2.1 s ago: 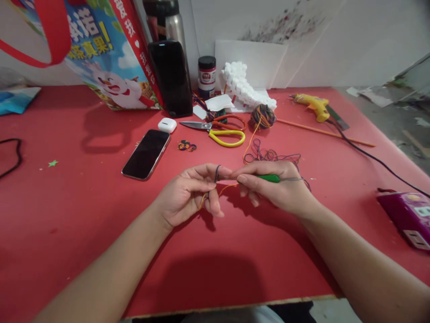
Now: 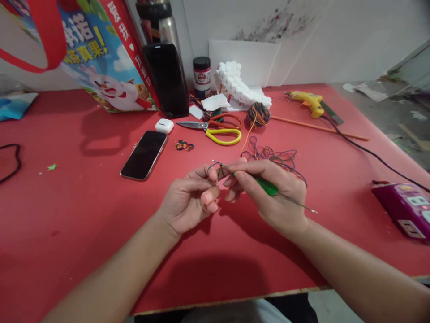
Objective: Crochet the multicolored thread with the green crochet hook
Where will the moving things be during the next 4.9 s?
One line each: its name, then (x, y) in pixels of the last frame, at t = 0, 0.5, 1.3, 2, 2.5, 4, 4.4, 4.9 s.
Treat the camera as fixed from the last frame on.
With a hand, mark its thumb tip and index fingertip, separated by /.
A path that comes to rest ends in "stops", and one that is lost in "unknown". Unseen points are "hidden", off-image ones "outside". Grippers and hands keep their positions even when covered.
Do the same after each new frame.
green crochet hook: (261, 184) (256, 173) (273, 175) (256, 178) (261, 174) (265, 191) (265, 201) (269, 200)
multicolored thread: (219, 174) (213, 172) (214, 179) (216, 173) (214, 178) (204, 181) (206, 181) (202, 177)
left hand: (215, 186)/(213, 178) (201, 184)/(195, 168) (201, 193)/(207, 180) (199, 188)/(199, 173) (197, 190)/(205, 180) (198, 193)/(207, 181) (193, 192)/(191, 183) (193, 176)/(195, 168)
right hand: (235, 175)/(229, 174) (243, 172)/(237, 162) (252, 180)/(249, 172) (241, 180)/(234, 167) (258, 170)/(244, 174) (245, 189)/(231, 189) (242, 196)/(223, 187) (247, 195)/(226, 192)

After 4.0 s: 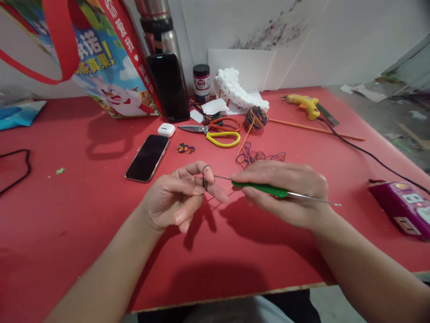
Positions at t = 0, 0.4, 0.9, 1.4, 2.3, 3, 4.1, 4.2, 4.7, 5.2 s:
green crochet hook: (261, 188) (261, 198) (265, 196) (253, 200) (252, 188) (245, 173) (272, 173) (275, 174) (255, 168) (256, 174)
multicolored thread: (206, 180) (207, 180) (203, 177) (207, 173) (209, 176) (209, 177) (219, 200) (220, 206) (216, 179) (216, 181)
left hand: (200, 192)/(208, 180) (195, 192)/(194, 182) (194, 177)/(196, 168) (200, 188)/(193, 178) (205, 190)/(200, 178) (197, 188)/(182, 189) (202, 207)/(183, 207) (205, 212)/(188, 211) (210, 192)/(201, 188) (211, 194)/(208, 186)
right hand: (243, 188)/(230, 187) (240, 194)/(222, 185) (245, 192)/(226, 189) (237, 196)/(221, 182) (233, 188)/(221, 174) (239, 175)/(232, 160) (269, 178)/(261, 175) (274, 181)/(265, 178) (247, 169)/(243, 164) (239, 175)/(237, 169)

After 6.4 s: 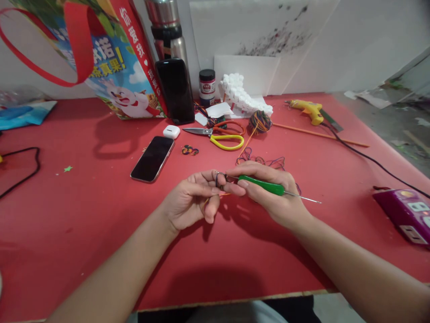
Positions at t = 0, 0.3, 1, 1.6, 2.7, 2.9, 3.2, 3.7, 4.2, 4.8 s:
green crochet hook: (261, 185) (262, 184) (263, 187) (257, 195) (256, 192) (255, 189) stops
multicolored thread: (218, 182) (219, 184) (219, 185) (217, 179) (220, 177) stops
left hand: (219, 192)/(223, 184) (226, 192)/(227, 184) (224, 178)/(231, 184) (223, 184)/(228, 183) (219, 181)/(217, 181) (218, 181)/(217, 180) (220, 179)/(217, 175) (220, 182)/(215, 176) (220, 181)/(215, 175) (222, 184)/(215, 177)
right hand: (237, 182)/(228, 176) (239, 181)/(229, 176) (243, 181)/(228, 179) (238, 184)/(225, 180) (237, 188)/(235, 183) (242, 184)/(231, 182) (241, 183)/(230, 183) (235, 185)/(230, 181) (238, 183)/(226, 178) (238, 186)/(227, 174)

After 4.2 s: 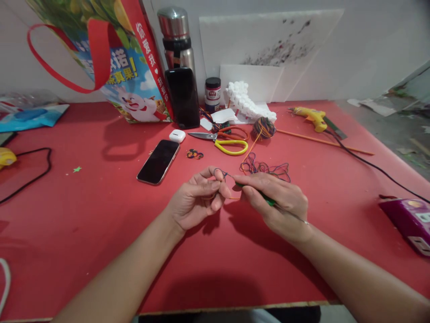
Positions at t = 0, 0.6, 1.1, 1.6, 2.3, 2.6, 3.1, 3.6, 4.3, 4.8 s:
green crochet hook: (259, 195) (259, 194) (261, 198) (264, 193) (268, 197) (270, 192) (267, 195) (268, 195) (264, 199) (264, 194)
multicolored thread: (224, 178) (225, 178) (229, 183) (228, 184) (230, 190) (228, 189) (228, 191) (230, 189) (229, 194) (228, 194)
left hand: (226, 184)/(221, 179) (228, 187)/(221, 181) (228, 192)/(224, 187) (237, 193)/(232, 187) (233, 190)/(234, 192) (236, 192)/(233, 187) (233, 180)/(230, 193) (233, 189)/(236, 189) (242, 182)/(235, 189) (236, 183)/(232, 189)
right hand: (243, 187)/(231, 182) (244, 191)/(233, 178) (242, 194)/(232, 186) (236, 189)/(232, 187) (239, 193)/(239, 195) (240, 189)/(242, 189) (238, 189)/(240, 190) (239, 191)/(240, 191) (238, 190)/(235, 191) (238, 189)/(234, 189)

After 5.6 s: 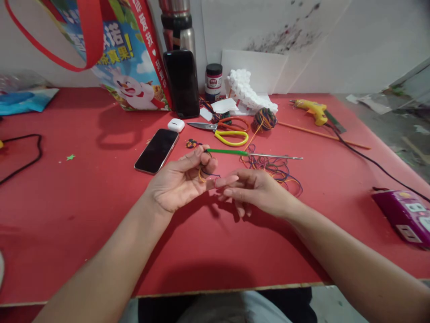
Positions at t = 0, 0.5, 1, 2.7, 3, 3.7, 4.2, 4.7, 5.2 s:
green crochet hook: (227, 152) (235, 165) (236, 167) (230, 164) (227, 159) (244, 174) (266, 191) (270, 185) (267, 186)
multicolored thread: (205, 170) (212, 175) (207, 177) (209, 174) (204, 171) (212, 179) (232, 177) (230, 172) (233, 172)
left hand: (204, 154)/(202, 150) (212, 159)/(212, 160) (214, 157)/(211, 159) (216, 152)/(210, 154) (209, 149)/(203, 151) (224, 157)/(219, 161) (241, 169)/(234, 178) (236, 163)/(240, 170) (241, 172)/(229, 159)
right hand: (220, 195)/(216, 185) (236, 179)/(240, 186) (233, 190)/(234, 158) unknown

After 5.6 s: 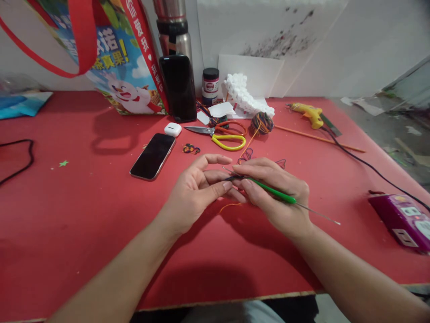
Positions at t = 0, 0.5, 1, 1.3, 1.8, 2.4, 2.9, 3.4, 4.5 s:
green crochet hook: (271, 190) (270, 192) (270, 194) (268, 194) (269, 191) (270, 191) (275, 195) (267, 198) (272, 192)
multicolored thread: (232, 179) (233, 182) (235, 186) (230, 187) (229, 183) (226, 178) (235, 185) (227, 196) (226, 174)
left hand: (240, 182)/(231, 164) (238, 184)/(227, 168) (246, 196)/(231, 188) (239, 183)/(236, 185) (236, 176)/(234, 185) (241, 192)/(246, 186) (243, 194)/(258, 195) (242, 174)/(242, 201) (239, 173)/(236, 177)
right hand: (241, 181)/(230, 173) (242, 182)/(232, 180) (240, 183)/(229, 184) (241, 184)/(230, 184) (243, 180)/(233, 181) (243, 180)/(234, 179) (240, 186)/(236, 185) (241, 185)/(230, 186) (246, 178)/(239, 165)

